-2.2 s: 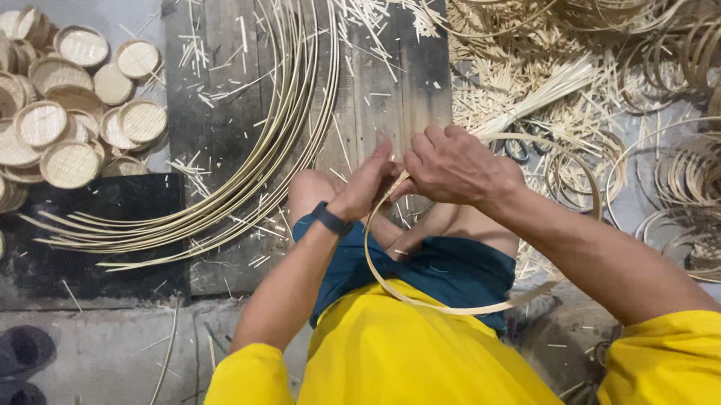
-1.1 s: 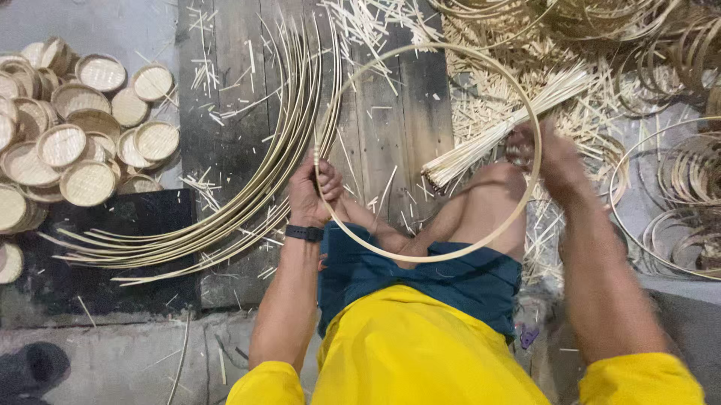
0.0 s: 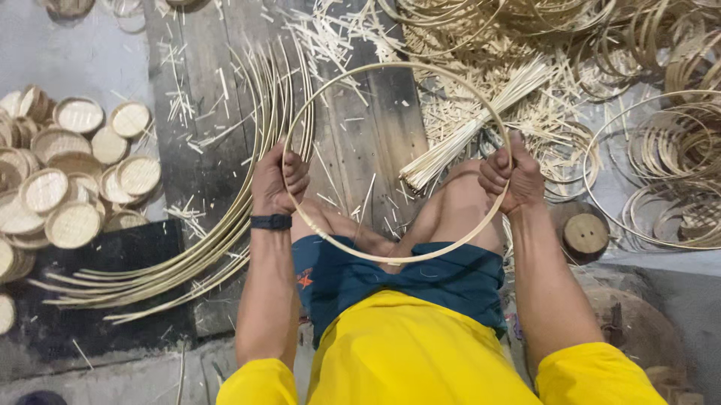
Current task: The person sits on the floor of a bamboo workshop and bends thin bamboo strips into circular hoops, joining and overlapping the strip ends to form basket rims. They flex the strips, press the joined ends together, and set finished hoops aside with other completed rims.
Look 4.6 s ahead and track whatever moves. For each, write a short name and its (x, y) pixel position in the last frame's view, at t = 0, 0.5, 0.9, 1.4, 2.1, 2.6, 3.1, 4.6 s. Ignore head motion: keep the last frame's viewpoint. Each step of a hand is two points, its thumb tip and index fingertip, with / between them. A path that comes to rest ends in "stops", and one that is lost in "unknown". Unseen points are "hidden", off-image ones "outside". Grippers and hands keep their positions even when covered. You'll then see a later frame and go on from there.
bamboo strip hoop: (397, 162) (403, 121) (412, 214) (407, 218) hidden hidden hidden hidden
bamboo strip hoop: hidden hidden hidden hidden hidden hidden (252, 191) (400, 267)
left hand: (282, 125)/(288, 150) (292, 156)/(319, 163) (318, 164)/(330, 185) (311, 168)/(329, 177) (270, 200)/(250, 193) (274, 217)/(266, 214) (237, 204)/(234, 199) (91, 220)/(100, 202)
right hand: (521, 114)/(502, 152) (520, 135)/(492, 158) (478, 128)/(474, 153) (476, 164)/(480, 176) (475, 203)/(472, 198) (454, 213)/(461, 219) (458, 208)/(466, 216) unknown

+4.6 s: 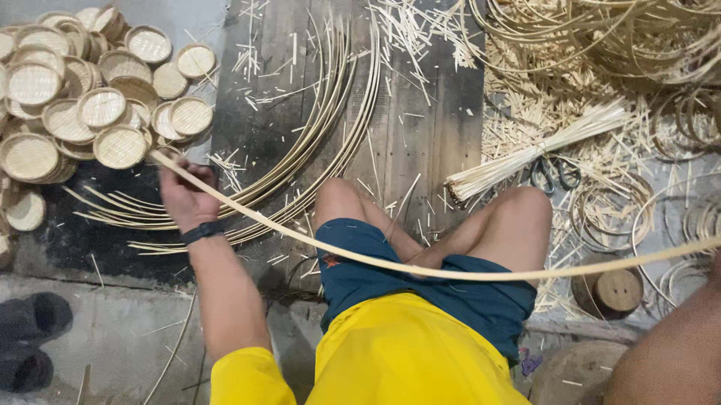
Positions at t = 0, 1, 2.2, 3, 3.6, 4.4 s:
bamboo strip hoop: (422, 270) (433, 224) (429, 236) (442, 236) (430, 207) (419, 153)
left hand: (147, 144)/(158, 129) (431, 193)/(424, 210) (414, 215)/(424, 219) (428, 206)/(429, 226) (365, 200)/(381, 210) (376, 208)/(389, 213)

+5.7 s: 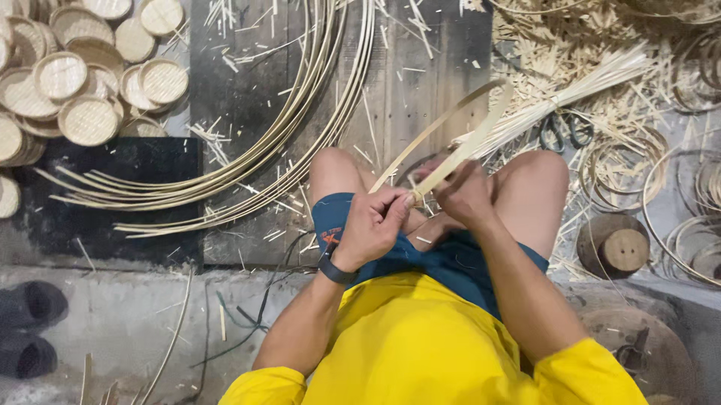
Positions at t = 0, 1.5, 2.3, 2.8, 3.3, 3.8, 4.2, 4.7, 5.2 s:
bamboo strip hoop: (437, 146) (425, 129) (530, 186) (457, 121) (420, 137) (413, 238) (431, 289) (450, 280) (434, 268)
thin bamboo binding strip: hidden (394, 164) (428, 165) (423, 179) (381, 158) hidden hidden hidden hidden
left hand: (408, 198)/(412, 202) (419, 190)/(427, 187) (463, 231)/(468, 234) (412, 175)/(421, 165) (356, 181)/(353, 164) (376, 182)/(370, 183) (392, 178)/(399, 172) (396, 165)/(395, 164) (403, 161)/(403, 159)
right hand: (420, 174)/(420, 170) (437, 171)/(421, 164) (448, 169)/(441, 184) (441, 198)/(431, 193) (352, 171)/(340, 160) (376, 172)/(379, 172) (401, 151)/(406, 144) (415, 164)/(411, 157) (423, 163)/(426, 154)

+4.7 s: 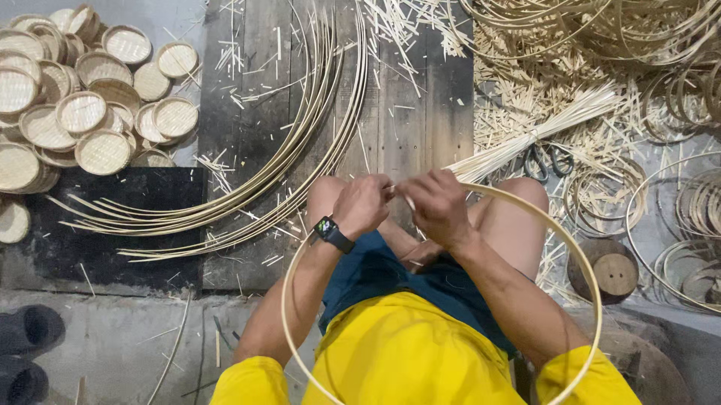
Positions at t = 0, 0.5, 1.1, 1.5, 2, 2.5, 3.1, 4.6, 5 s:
bamboo strip hoop: (442, 304) (426, 292) (317, 257) (300, 238) (299, 235) (307, 222) (341, 177) (472, 211) (472, 231)
left hand: (389, 193)/(388, 192) (395, 189)/(395, 187) (428, 197)/(430, 185) (413, 177)/(415, 183) (412, 185)/(413, 193) (423, 201)/(428, 208) (436, 222)/(437, 232) (388, 160)/(400, 171) (388, 150)/(405, 180)
right hand: (406, 191)/(402, 185) (413, 190)/(415, 182) (420, 202)/(423, 195) (423, 198)/(426, 194) (419, 208)/(423, 207) (427, 224)/(435, 210) (446, 225)/(440, 217) (419, 175)/(432, 148) (401, 192)/(427, 163)

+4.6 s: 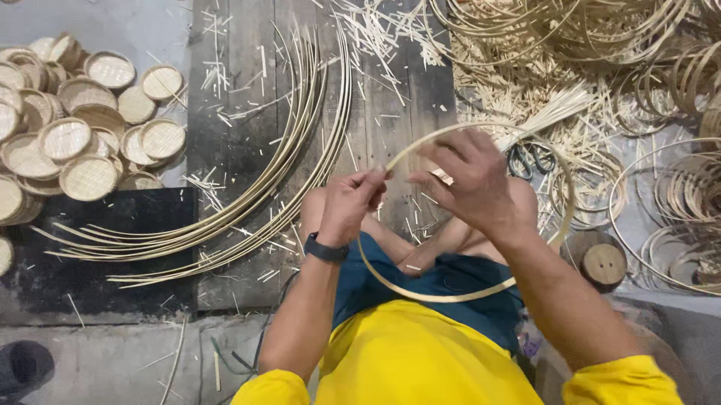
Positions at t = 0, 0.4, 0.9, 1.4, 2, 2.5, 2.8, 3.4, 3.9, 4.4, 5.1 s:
bamboo strip hoop: (464, 211) (466, 231) (474, 237) (416, 154) (419, 164) (417, 118) (418, 117) hidden hidden hidden hidden
bamboo strip hoop: hidden hidden hidden hidden hidden hidden hidden hidden hidden (264, 187) (337, 240)
left hand: (379, 167)/(390, 177) (378, 158)/(396, 186) (374, 136)/(387, 188) (308, 133)/(320, 147) (302, 131)/(316, 158) (295, 136)/(310, 161) (295, 135)/(313, 159) (288, 189)/(285, 187) (293, 214)/(281, 199) (267, 188)/(257, 180) (337, 245)/(335, 232)
right hand: (411, 179)/(421, 152) (393, 198)/(416, 168) (397, 183)/(418, 173) (540, 118)/(505, 140) (538, 133)/(504, 150) (516, 177)/(492, 200) (517, 178)/(490, 181) outside/(708, 156) (478, 228)/(481, 234) (485, 221)/(487, 229) (654, 184)/(638, 173)

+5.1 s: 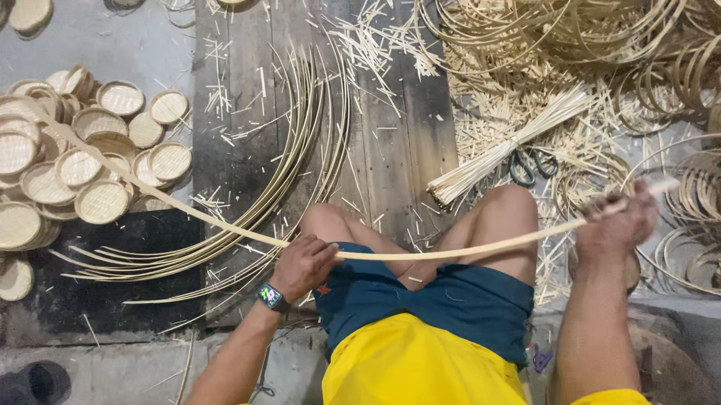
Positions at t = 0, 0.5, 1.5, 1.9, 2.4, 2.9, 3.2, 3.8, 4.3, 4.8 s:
bamboo strip hoop: (338, 254) (392, 288) (404, 237) (410, 239) (411, 247) (413, 237) (407, 221) (342, 173) (362, 171) (369, 161)
left hand: (339, 259)/(336, 246) (88, 216)/(107, 190) (378, 188)/(373, 202) (390, 207)/(386, 227) (392, 223)/(397, 234) (390, 230)/(395, 246) (368, 226)/(380, 238) (290, 216)/(307, 218) (324, 242)/(339, 240) (343, 235)/(356, 234)
right hand: (659, 185)/(642, 174) outside/(702, 188) (457, 217)/(422, 208) (433, 227)/(400, 215) (431, 238)/(408, 224) (440, 228)/(470, 221) (468, 207)/(474, 197) (453, 176)/(457, 176) (442, 187)/(436, 184) (437, 183)/(440, 182)

